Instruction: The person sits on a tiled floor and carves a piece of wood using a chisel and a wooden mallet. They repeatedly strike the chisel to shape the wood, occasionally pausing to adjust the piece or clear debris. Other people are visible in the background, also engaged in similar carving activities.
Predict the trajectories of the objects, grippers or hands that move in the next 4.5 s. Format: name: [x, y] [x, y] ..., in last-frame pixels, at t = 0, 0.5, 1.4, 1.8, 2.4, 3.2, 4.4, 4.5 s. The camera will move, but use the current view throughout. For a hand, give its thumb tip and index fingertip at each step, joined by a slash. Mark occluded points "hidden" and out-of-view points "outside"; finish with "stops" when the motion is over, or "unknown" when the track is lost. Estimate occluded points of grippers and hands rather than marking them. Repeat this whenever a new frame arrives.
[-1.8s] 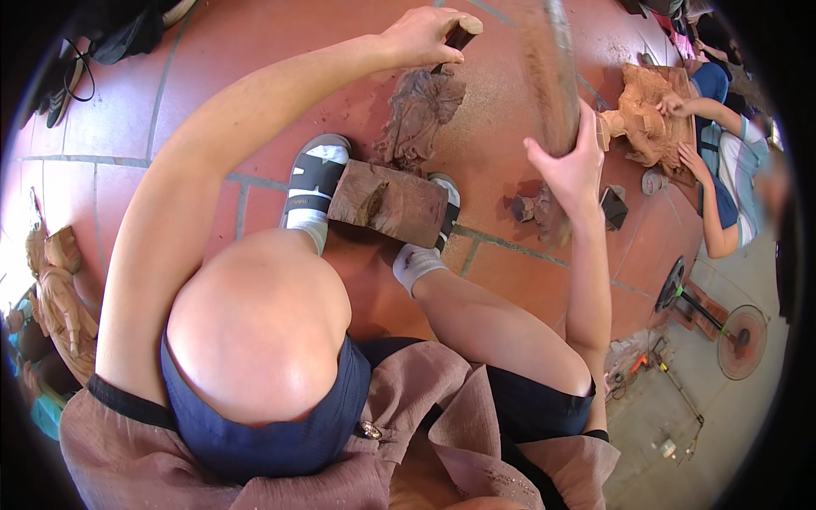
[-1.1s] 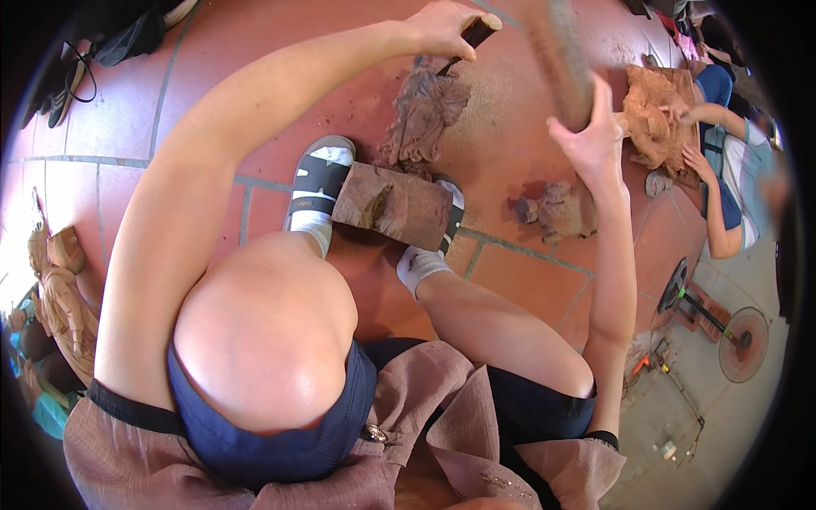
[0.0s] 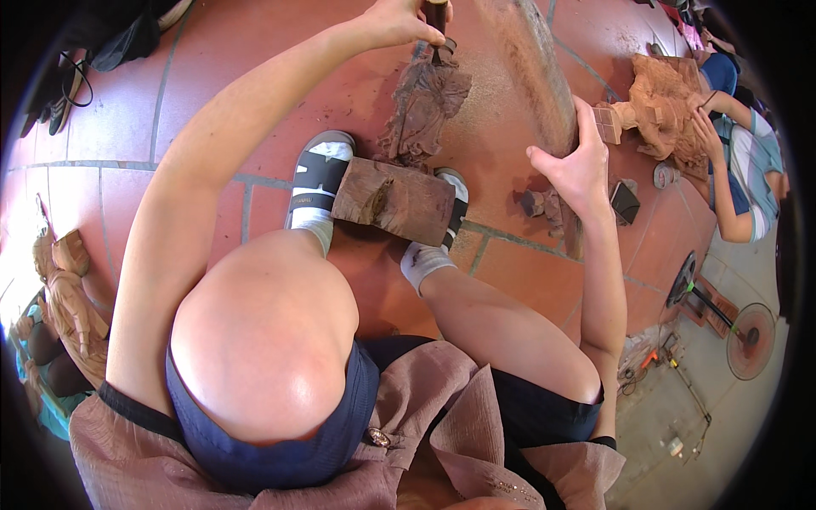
carving chisel: [436, 22] [445, 41] [456, 35] [427, 33] [450, 38] [428, 22] [438, 30] [426, 28]
long wooden mallet: [551, 105] [572, 100] [555, 93] [552, 100] [578, 107] [544, 101] [548, 68] [520, 72]
left hand: [439, 41]/[443, 22] [452, 41]/[452, 18] [448, 55]/[459, 32] [431, 41]/[434, 18] [449, 54]/[457, 38] [429, 43]/[437, 25] [436, 54]/[449, 41] [434, 50]/[436, 33]
right hand: [537, 147]/[563, 95] [550, 123]/[582, 80] [554, 129]/[573, 79] [542, 142]/[565, 93] [548, 135]/[588, 91] [540, 146]/[564, 92] [551, 109]/[564, 50] [548, 117]/[548, 58]

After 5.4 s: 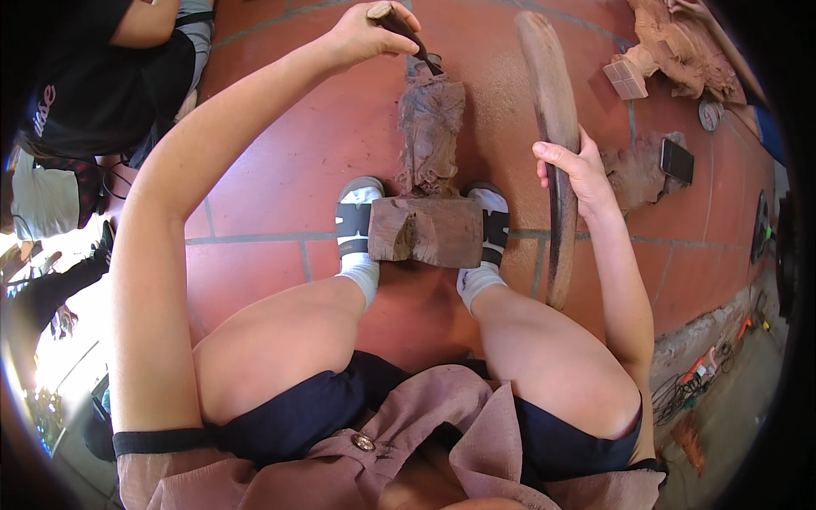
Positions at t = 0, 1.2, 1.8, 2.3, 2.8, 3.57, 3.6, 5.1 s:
carving chisel: [403, 32] [440, 50] [406, 37] [420, 42] [454, 45] [442, 58] [443, 58] [422, 43]
long wooden mallet: [557, 134] [543, 70] [557, 81] [539, 85] [545, 78] [544, 67] [542, 65] [540, 76]
left hand: [414, 48]/[414, 31] [449, 70]/[448, 51] [415, 52]/[417, 36] [428, 61]/[438, 34] [450, 68]/[473, 44] [440, 72]/[452, 52] [441, 73]/[454, 54] [432, 62]/[437, 52]
right hand: [535, 145]/[545, 132] [562, 95]/[568, 33] [559, 120]/[568, 59] [547, 126]/[552, 58] [550, 120]/[557, 51] [551, 106]/[553, 44] [553, 107]/[558, 44] [556, 117]/[558, 48]

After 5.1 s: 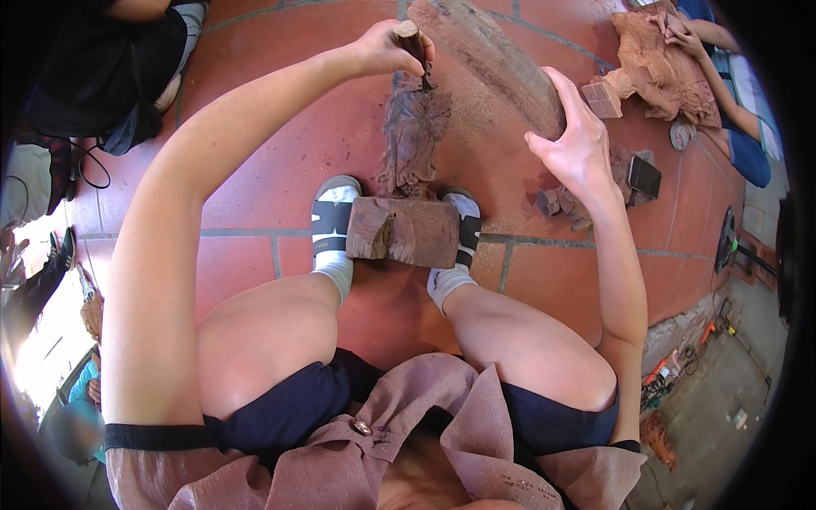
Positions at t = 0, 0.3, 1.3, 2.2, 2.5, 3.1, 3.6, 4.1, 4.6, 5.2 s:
carving chisel: [414, 48] [423, 54] [430, 49] [396, 43] [400, 46] [415, 43] [413, 36] [427, 60] [395, 46] [420, 55]
long wooden mallet: [525, 92] [549, 86] [527, 64] [512, 95] [514, 96] [528, 70] [537, 46] [525, 70] [533, 112] [506, 72]
left hand: [421, 68]/[428, 59] [423, 76]/[435, 64] [427, 70]/[438, 59] [411, 64]/[409, 49] [412, 63]/[411, 48] [425, 67]/[424, 54] [422, 63]/[421, 46] [428, 85]/[435, 72] [407, 69]/[410, 54] [425, 75]/[431, 61]
right hand: [536, 131]/[546, 69] [537, 122]/[566, 55] [542, 98]/[540, 33] [528, 132]/[526, 60] [529, 134]/[528, 63] [540, 96]/[535, 30] [541, 76]/[540, 6] [544, 105]/[535, 40] [526, 152]/[543, 89] [525, 99]/[524, 28]

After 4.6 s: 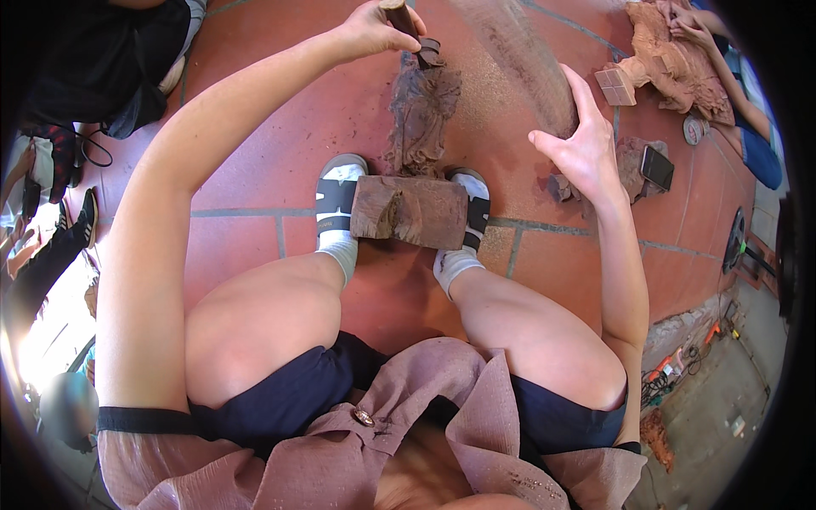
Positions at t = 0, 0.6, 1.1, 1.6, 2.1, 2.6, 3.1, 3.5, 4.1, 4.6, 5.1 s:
carving chisel: [403, 24] [429, 33] [412, 36] [404, 30] [417, 34] [391, 21] [437, 158] [437, 142] [434, 139] hidden hidden
long wooden mallet: [546, 92] [518, 48] [522, 69] [538, 89] [515, 62] [534, 72] [538, 167] [528, 158] [491, 192] [493, 190] [508, 177]
left hand: [416, 47]/[419, 32] [434, 53]/[440, 39] [420, 65]/[429, 48] [414, 52]/[421, 36] [425, 55]/[430, 42] [412, 45]/[412, 30] [421, 145]/[441, 140] [437, 142]/[440, 127] [444, 145]/[439, 134] [446, 146]/[441, 132] [445, 137]/[449, 128]
right hand: [539, 133]/[556, 69] [538, 78]/[537, 5] [537, 112]/[539, 38] [529, 135]/[548, 66] [541, 100]/[534, 21] [535, 119]/[547, 53] [521, 195]/[530, 175] [511, 202]/[538, 158] [505, 222]/[513, 183] [510, 218]/[519, 181] [528, 200]/[532, 167]

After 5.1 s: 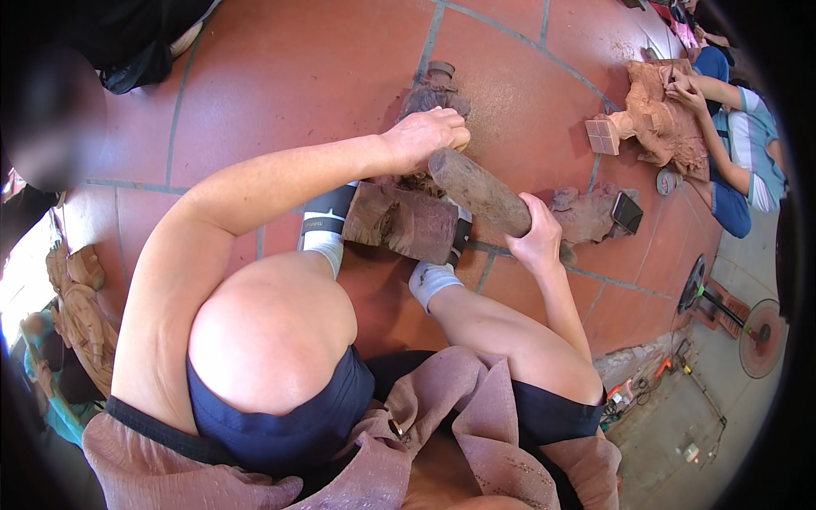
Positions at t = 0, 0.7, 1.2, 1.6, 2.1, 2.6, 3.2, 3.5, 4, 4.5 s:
carving chisel: hidden [445, 167] [435, 165] [456, 162] [453, 131] [443, 67] [428, 41] [432, 47] [435, 169] [431, 68]
long wooden mallet: [495, 204] [496, 213] [483, 214] [495, 218] [496, 203] [536, 177] [533, 187] [541, 187] [510, 198] [514, 199]
left hand: [445, 158]/[451, 151] [445, 155]/[449, 151] [438, 159]/[441, 152] [451, 156]/[458, 146] [448, 134]/[459, 126] [454, 84]/[453, 72] [441, 45]/[435, 29] [448, 55]/[440, 38] [436, 172]/[440, 163] [455, 91]/[445, 76]
right hand: [509, 227]/[519, 198] [522, 219]/[522, 196] [503, 230]/[510, 204] [508, 228]/[517, 203] [507, 231]/[523, 197] [511, 210]/[529, 184] [513, 218]/[521, 193] [525, 210]/[519, 191] [493, 230]/[501, 212] [497, 223]/[506, 203]

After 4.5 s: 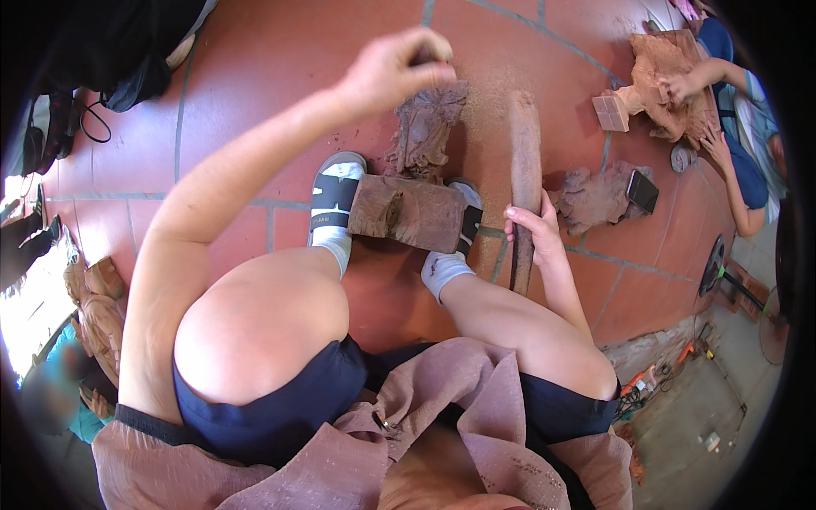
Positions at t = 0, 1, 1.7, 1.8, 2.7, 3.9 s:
carving chisel: [427, 56] [508, 70] [462, 63] [464, 66] [505, 81] [465, 64]
long wooden mallet: [525, 185] [559, 192] [567, 187] [570, 190] [592, 169] [573, 167]
left hand: [453, 77]/[442, 62] [551, 57]/[541, 54] [454, 72]/[467, 54] [452, 75]/[466, 57] [496, 100]/[508, 92] [465, 89]/[478, 74]
right hand: [509, 210]/[518, 190] [533, 215]/[544, 203] [541, 203]/[556, 178] [544, 204]/[564, 173] [574, 186]/[611, 156] [562, 201]/[591, 158]

